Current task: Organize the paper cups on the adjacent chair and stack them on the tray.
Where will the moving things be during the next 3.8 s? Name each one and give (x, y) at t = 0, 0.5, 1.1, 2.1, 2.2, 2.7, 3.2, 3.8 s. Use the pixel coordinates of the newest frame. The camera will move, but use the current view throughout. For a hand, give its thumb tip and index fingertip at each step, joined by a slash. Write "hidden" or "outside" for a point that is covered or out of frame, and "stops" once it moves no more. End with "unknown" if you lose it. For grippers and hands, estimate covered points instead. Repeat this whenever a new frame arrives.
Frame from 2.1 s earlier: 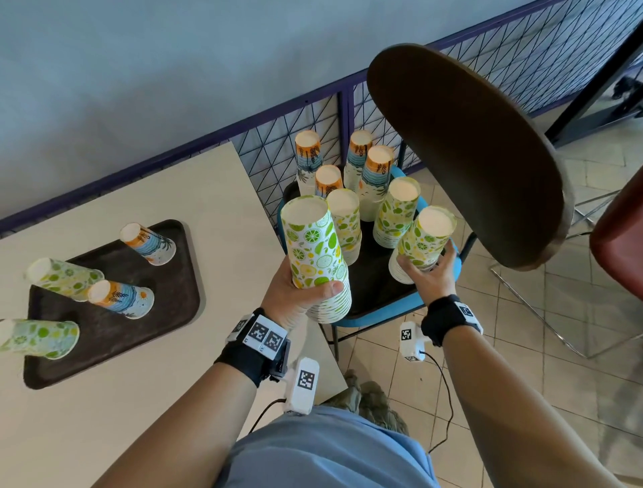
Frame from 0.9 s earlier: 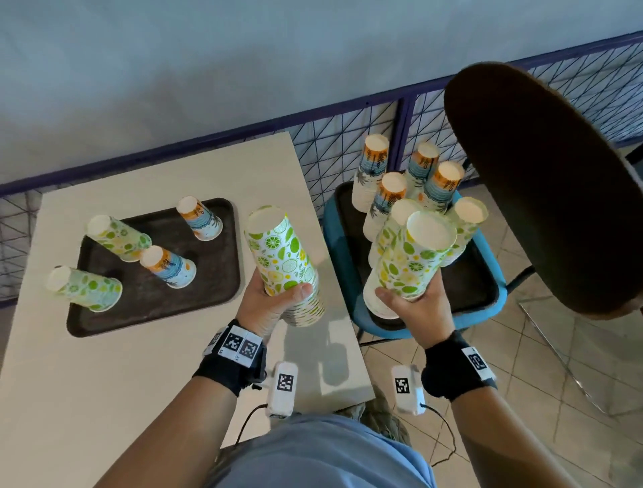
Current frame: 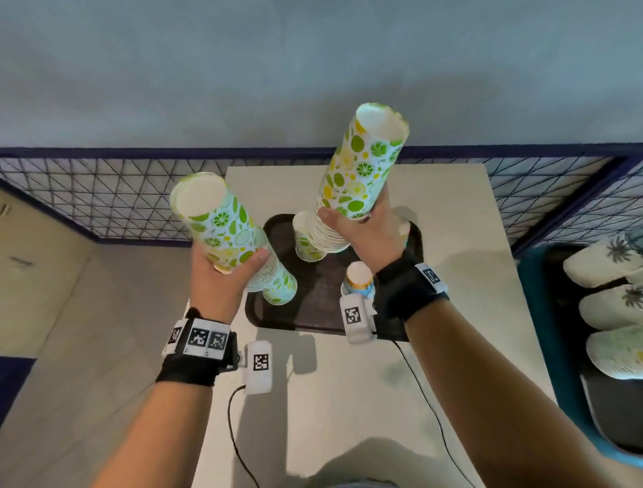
green citrus-print cup stack: (225, 229) (252, 237) (268, 258) (272, 268) stops
green citrus-print cup stack: (357, 176) (297, 190) (302, 216) (300, 224) stops
green citrus-print cup stack: (466, 273) (466, 273) (466, 273) (466, 273) (466, 273) outside outside outside
left hand: (265, 253)/(234, 229) (275, 259)/(249, 236) (287, 273)/(260, 247) (591, 355)/(564, 300) outside/(642, 309) outside outside outside
right hand: (322, 213)/(353, 184) (281, 218)/(311, 188) (287, 241)/(315, 212) (623, 390)/(640, 382) outside outside (642, 367)/outside outside

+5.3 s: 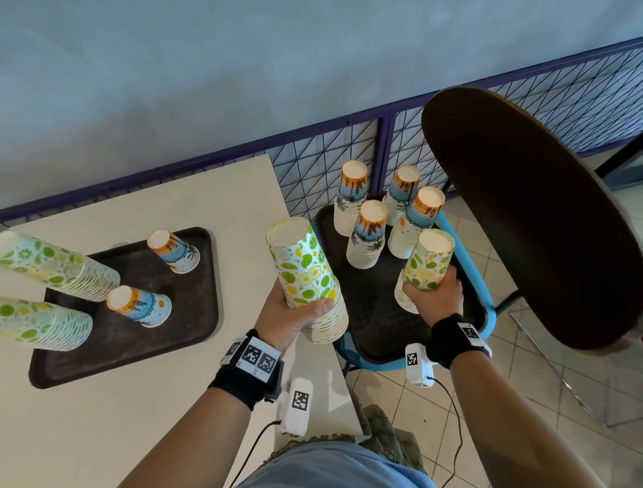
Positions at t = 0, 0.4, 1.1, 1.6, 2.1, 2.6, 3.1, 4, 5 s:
green citrus-print cup stack: (306, 279) (193, 291) outside outside outside (58, 288) stops
green citrus-print cup stack: (426, 267) (339, 279) outside outside (36, 240) (32, 253) stops
beach-print cup stack: (368, 233) (368, 233) (368, 233) (368, 233) (368, 233) (368, 233) (368, 233) (364, 232) (349, 233)
left hand: (331, 306)/(317, 274) (239, 321)/(222, 284) outside outside outside (3, 357)/outside (155, 334)/(134, 325) (377, 232)/(368, 196) (374, 256)/(355, 229)
right hand: (403, 283)/(435, 269) (314, 304)/(335, 277) outside outside (6, 273)/(42, 236) (11, 272)/(26, 236) (295, 286)/(303, 276) (352, 242)/(368, 225) (343, 265)/(357, 225)

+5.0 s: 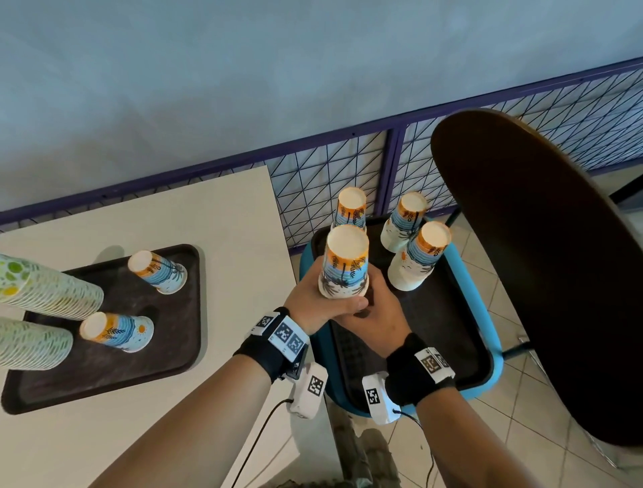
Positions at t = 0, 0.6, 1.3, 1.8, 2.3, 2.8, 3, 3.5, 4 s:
beach-print cup stack: (345, 264) (323, 274) (311, 285) (294, 283) (145, 331) outside (36, 303) (84, 328) (81, 332)
beach-print cup stack: (419, 256) (422, 253) (407, 259) (408, 254) (286, 288) (121, 227) (119, 225) (131, 263) (130, 266)
left hand: (367, 304)/(349, 266) (349, 306)/(334, 272) (333, 319)/(320, 285) (317, 317)/(308, 280) (177, 354)/(160, 321) (43, 327)/(7, 302) (66, 322)/(42, 296) (106, 340)/(94, 319) (124, 375)/(115, 377)
right hand: (332, 310)/(351, 264) (394, 261)/(438, 239) (387, 285)/(420, 251) (390, 277)/(421, 246) (264, 316)/(283, 287) (87, 259)/(131, 220) (94, 254)/(130, 215) (114, 288)/(141, 255) (179, 294)/(196, 262)

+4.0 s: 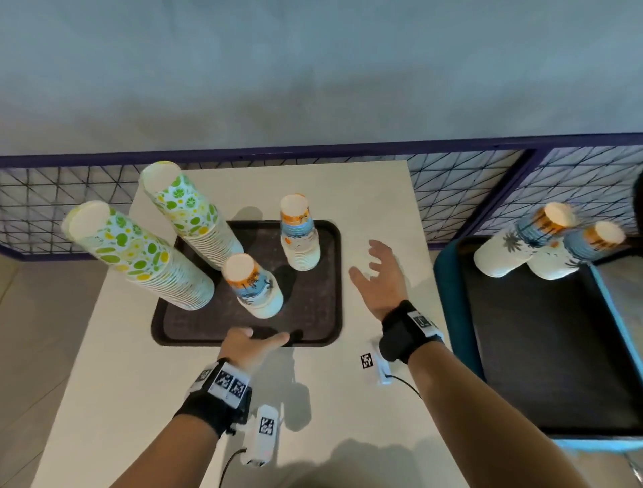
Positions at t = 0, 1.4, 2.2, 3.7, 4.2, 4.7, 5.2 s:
beach-print cup stack: (522, 239) (510, 272) (526, 257) (510, 265) (435, 294) (242, 242) (214, 225)
beach-print cup stack: (575, 250) (575, 250) (575, 250) (563, 257) (513, 277) (367, 189) (288, 167)
left hand: (288, 336)/(265, 334) (562, 272)/(524, 247) (572, 295)/(558, 267) (550, 294)/(527, 263) (464, 326)/(454, 297) (294, 267)/(267, 230) (250, 254)/(220, 222)
right hand: (353, 270)/(371, 243) (510, 298)/(527, 260) (532, 302)/(553, 260) (545, 274)/(580, 253) (487, 288)/(508, 270) (341, 217)/(364, 192) (271, 196)/(299, 166)

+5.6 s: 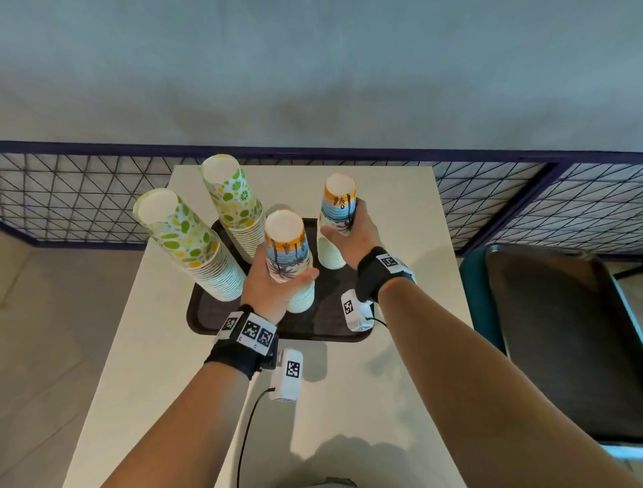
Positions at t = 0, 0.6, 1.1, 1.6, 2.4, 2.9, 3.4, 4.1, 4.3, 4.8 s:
green citrus-print cup stack: (181, 233) (181, 233) (181, 233) (181, 233) (181, 233) (190, 235) (188, 234) (180, 224) (166, 219) (166, 219)
green citrus-print cup stack: (231, 196) (231, 196) (231, 196) (231, 196) (231, 196) (231, 213) (235, 217) (229, 243) (219, 237) (243, 243)
beach-print cup stack: (287, 252) (286, 257) (289, 260) (294, 242) (271, 271) (271, 271) (271, 271) (271, 271) (271, 271) (281, 240)
beach-print cup stack: (338, 212) (337, 215) (336, 218) (343, 233) (358, 224) stops
left hand: (317, 274)/(288, 243) (314, 275)/(268, 233) (304, 263)/(283, 207) (304, 246)/(291, 193) (297, 227)/(248, 154) (196, 230)/(147, 171) (191, 242)/(157, 186) (189, 229)/(161, 167) (185, 225)/(126, 140) (257, 226)/(243, 176)
right hand: (324, 229)/(344, 203) (332, 230)/(365, 195) (327, 199)/(341, 142) (337, 227)/(333, 187) (334, 204)/(353, 154) (199, 186)/(191, 137) (219, 196)/(209, 170) (221, 226)/(208, 189) (203, 216)/(204, 155) (281, 234)/(268, 193)

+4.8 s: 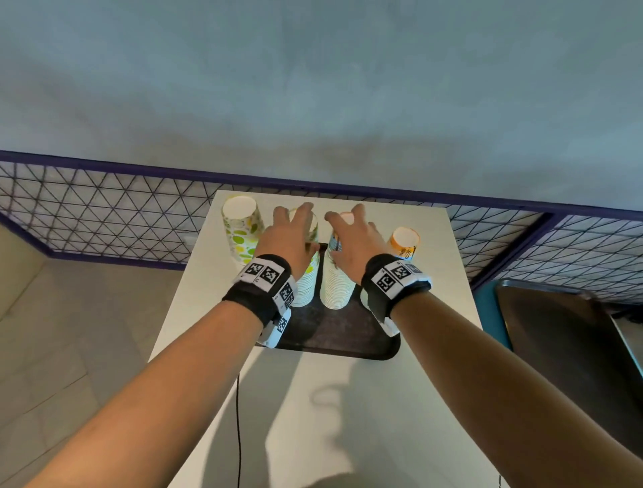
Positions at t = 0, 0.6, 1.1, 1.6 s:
green citrus-print cup stack: (306, 257) (312, 251) (305, 239) (297, 226)
beach-print cup stack: (339, 257) (347, 257) (355, 258) (357, 254)
beach-print cup stack: (399, 249) (399, 249) (391, 269) (387, 271)
left hand: (318, 243)/(310, 201) (315, 241)/(313, 200) (352, 255)/(365, 209) (357, 246)/(370, 215)
right hand: (336, 252)/(328, 217) (345, 257)/(334, 216) (396, 234)/(405, 197) (392, 268)/(383, 235)

